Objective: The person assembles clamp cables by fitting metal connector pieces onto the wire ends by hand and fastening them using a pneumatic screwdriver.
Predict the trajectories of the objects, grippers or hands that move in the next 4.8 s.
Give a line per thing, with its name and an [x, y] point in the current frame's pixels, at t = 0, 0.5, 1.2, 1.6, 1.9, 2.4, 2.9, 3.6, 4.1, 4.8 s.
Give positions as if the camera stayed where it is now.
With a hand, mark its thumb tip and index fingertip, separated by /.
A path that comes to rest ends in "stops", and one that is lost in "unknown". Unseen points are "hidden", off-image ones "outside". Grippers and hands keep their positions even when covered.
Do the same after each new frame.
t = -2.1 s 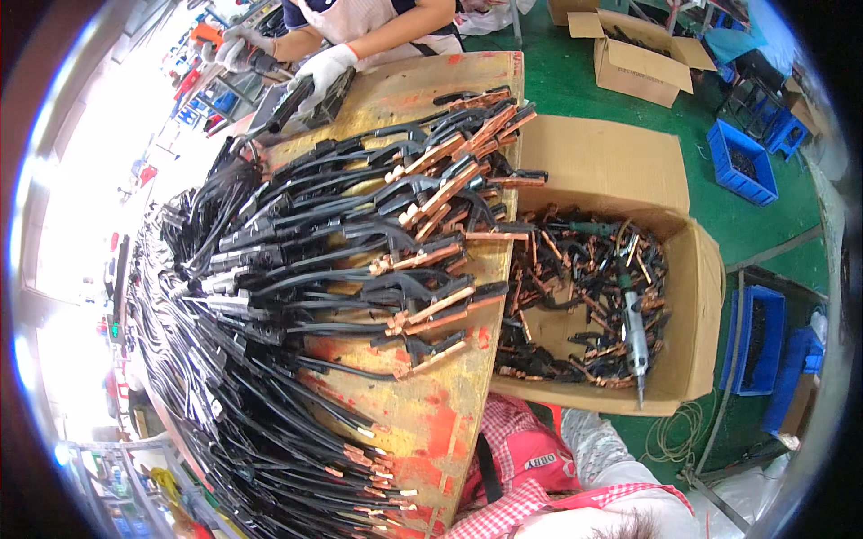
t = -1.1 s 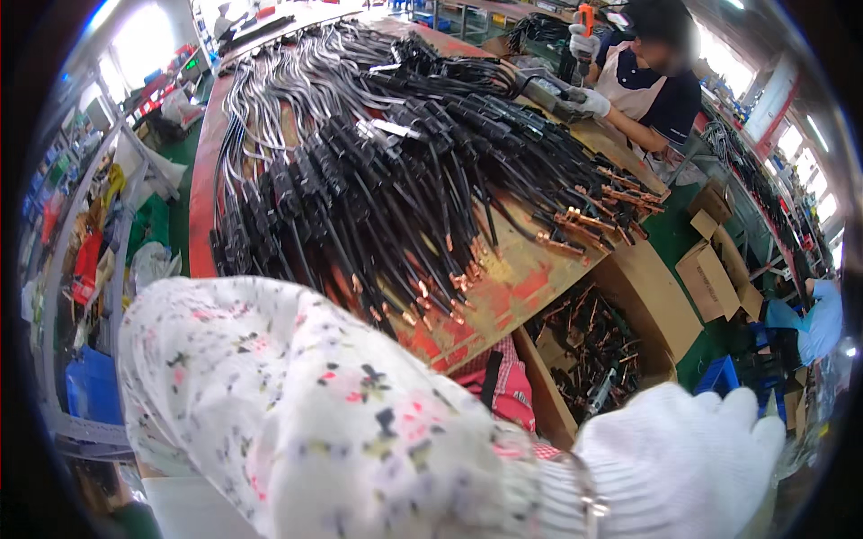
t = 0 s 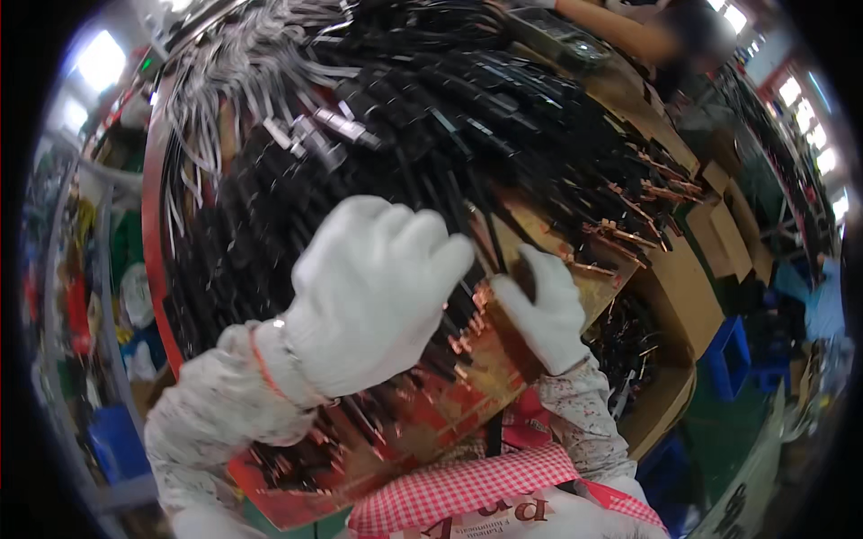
left hand: [414, 292]/[438, 267] [487, 285]/[479, 267] [473, 289]/[465, 277] [506, 340]/[529, 317] [391, 502]/[400, 483] outside outside/[384, 532] [295, 493]/[288, 479] [315, 455]/[308, 441] [458, 294]/[460, 273]
right hand: [508, 280]/[524, 253] [551, 320]/[553, 326] [601, 313]/[606, 308] [591, 379]/[594, 376] [584, 492]/[573, 464] outside outside outside outside/[296, 529] [533, 421]/[533, 412]

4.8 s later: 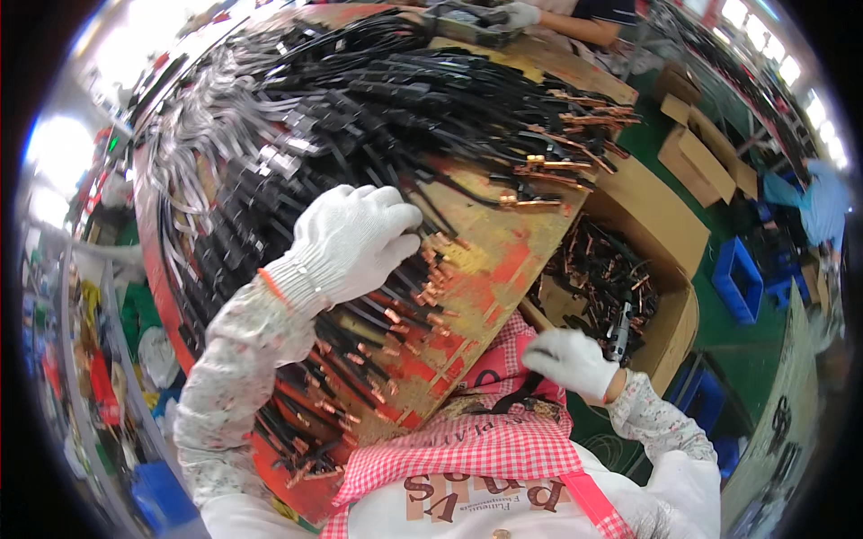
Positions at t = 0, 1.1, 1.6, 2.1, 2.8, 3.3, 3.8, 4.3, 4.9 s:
copper clamp with black lever: hidden [577, 284] [618, 264] [536, 257] [497, 241] [484, 239] [473, 236] [474, 236] [491, 241]
left hand: [404, 247]/[400, 230] [437, 252]/[424, 234] [418, 261]/[424, 234] [436, 240]/[429, 228] [466, 232]/[466, 229] [463, 234]/[454, 237] [442, 243]/[446, 229] [453, 253]/[444, 233] [451, 252]/[469, 210]
right hand: [528, 363]/[529, 357] [581, 298]/[577, 298] [606, 259]/[607, 239] [514, 273]/[536, 213] [483, 257]/[490, 224] [483, 256]/[480, 222] [465, 251]/[469, 225] [468, 253]/[473, 221] [609, 323]/[614, 327]

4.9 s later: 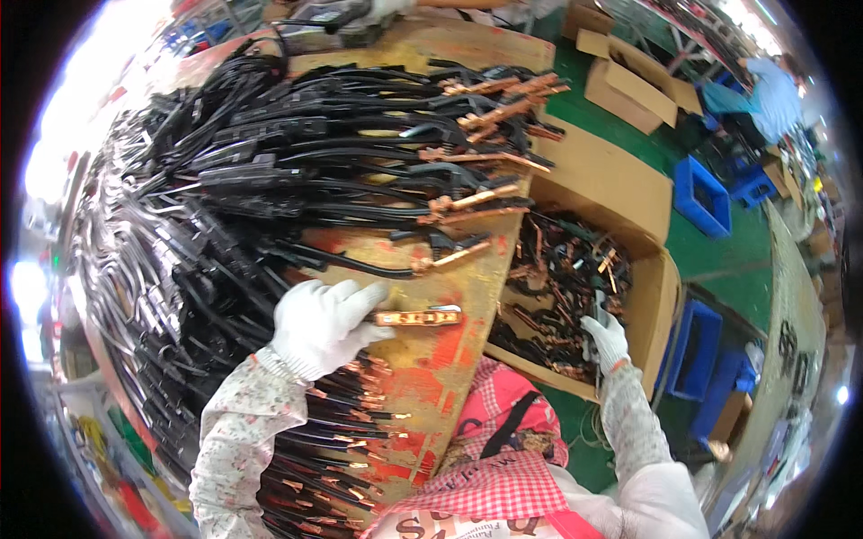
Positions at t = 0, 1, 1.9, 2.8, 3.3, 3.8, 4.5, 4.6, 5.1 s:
silver pneumatic screwdriver: [597, 321] [471, 247] [479, 298] [592, 334] [614, 341] stops
copper clamp with black lever: [421, 318] [415, 305] hidden [443, 250] [450, 248] stops
copper clamp with black lever: hidden hidden hidden hidden hidden [590, 308] [522, 342] [506, 323] [459, 322]
black cable with handle sleeve: [236, 249] [240, 253] [256, 231] [242, 189] [273, 233] stops
left hand: [382, 337]/[384, 285] [394, 323]/[376, 316] [370, 324]/[365, 317] [407, 275]/[400, 239] [347, 389]/[341, 340] [339, 348]/[328, 336] [357, 359]/[343, 340] [353, 337]/[346, 320] [346, 321]/[345, 309]
right hand: [586, 318]/[592, 316] [445, 259]/[451, 195] [385, 304]/[392, 299] [567, 321]/[583, 304] [523, 345]/[539, 326] [585, 317]/[580, 296] [535, 325]/[507, 310] [548, 310]/[516, 310] [465, 336]/[455, 310]

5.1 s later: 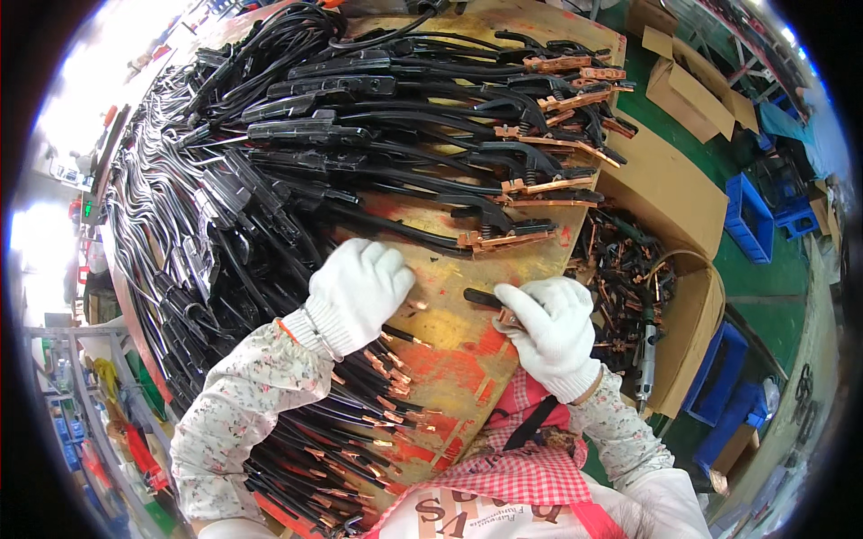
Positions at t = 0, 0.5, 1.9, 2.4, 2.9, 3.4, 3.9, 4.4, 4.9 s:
silver pneumatic screwdriver: [647, 353] [647, 353] hidden hidden [644, 356] [620, 276] [534, 290] [432, 329] [398, 382]
copper clamp with black lever: [507, 310] [480, 300] [436, 302] [468, 297] [480, 297] [479, 298] [457, 297] stops
left hand: [389, 294]/[390, 283] [433, 308]/[441, 291] [402, 320]/[400, 310] [428, 314]/[425, 282] [437, 306]/[437, 280] [443, 312]/[438, 287] [442, 310]/[422, 299] [452, 313]/[427, 301] [447, 315]/[424, 302]
right hand: [510, 325]/[505, 297] [470, 319]/[477, 288] [432, 319]/[451, 302] [571, 281]/[586, 249] [641, 314]/[648, 309] [619, 241]/[584, 176] [477, 287]/[506, 202] [441, 306]/[462, 241] [431, 338]/[447, 266]

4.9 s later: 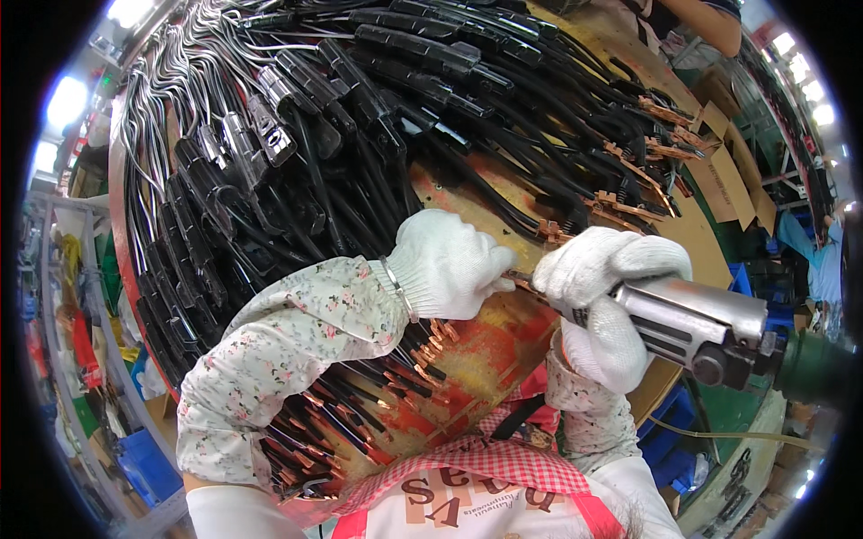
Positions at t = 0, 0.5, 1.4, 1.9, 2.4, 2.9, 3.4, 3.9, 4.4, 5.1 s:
silver pneumatic screwdriver: [674, 323] [666, 323] [653, 355] [645, 372] stops
copper clamp with black lever: [523, 280] [564, 258] [603, 230] [572, 239] stops
copper clamp with black lever: hidden hidden hidden hidden [651, 320] [552, 311] [525, 302] [507, 302] [505, 286] [526, 297]
black cable with handle sleeve: [380, 132] [380, 136] [380, 142] [396, 137] [425, 129] [425, 129] [425, 129] [425, 129] [425, 129] hidden
black cable with handle sleeve: hidden hidden hidden hidden [370, 112] [375, 128] [374, 121] [366, 121] [348, 136] [369, 120]
left hand: [499, 290]/[478, 269] [527, 254]/[525, 232] [566, 247]/[565, 212] [497, 229]/[499, 183] [441, 268]/[436, 241] [491, 289]/[506, 277] [506, 296]/[506, 285] [501, 299]/[494, 292] [496, 289]/[480, 281] [481, 299]/[499, 259]
right hand: [577, 303]/[613, 245] [675, 307]/[660, 298] [560, 303]/[565, 292] [609, 311]/[598, 312] [676, 297]/[639, 274] [542, 332]/[558, 291] [512, 316]/[529, 288] [499, 316]/[511, 287] [497, 298]/[509, 272] [577, 312]/[608, 282]

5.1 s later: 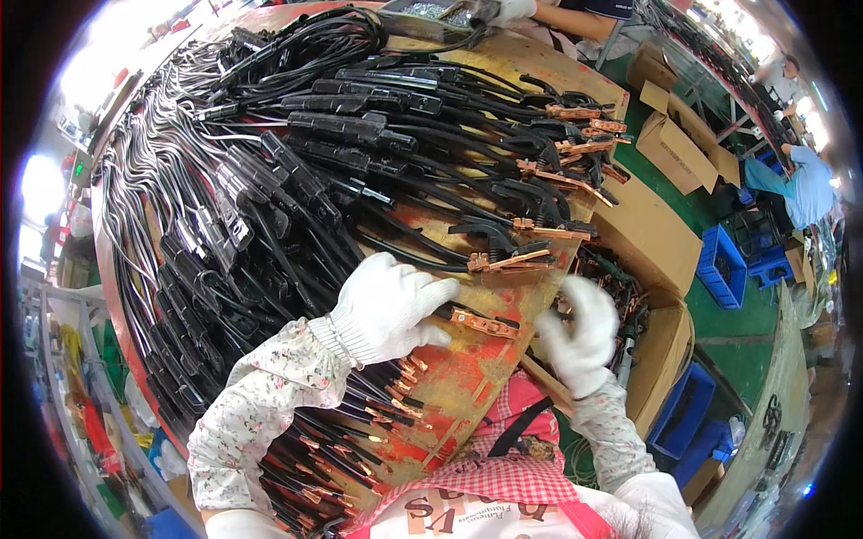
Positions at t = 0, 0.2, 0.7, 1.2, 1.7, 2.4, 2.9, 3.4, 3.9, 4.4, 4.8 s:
silver pneumatic screwdriver: [627, 353] [627, 353] [647, 341] [626, 276] [615, 310] [615, 310] [620, 333] [621, 349] [621, 370] stops
copper clamp with black lever: [484, 323] [496, 330] [502, 314] [502, 308] [485, 308] [483, 304] [553, 281] [548, 246] [531, 251] stops
black cable with handle sleeve: [310, 195] [316, 196] [316, 191] [314, 196] [316, 198] [313, 191] [310, 168] [311, 182] [312, 195] hidden hidden
black cable with handle sleeve: hidden hidden hidden hidden hidden hidden hidden hidden [275, 195] [288, 164] [282, 186]
left hand: [440, 334]/[447, 294] [458, 336]/[467, 299] [466, 320]/[461, 296] [462, 322]/[453, 304] [464, 325]/[453, 309] [469, 320]/[451, 305] [485, 290]/[491, 265] [512, 261]/[511, 195] [370, 365]/[368, 326] [369, 358]/[367, 321] [379, 322]/[383, 284]
right hand: [539, 326]/[562, 290] [611, 357]/[637, 339] [653, 331]/[634, 323] [607, 267]/[594, 210] [545, 321]/[567, 265] [543, 310]/[560, 271] [607, 326]/[606, 332] [595, 296]/[609, 278] [378, 310]/[394, 281] [434, 249]/[427, 266] [384, 408]/[397, 398]

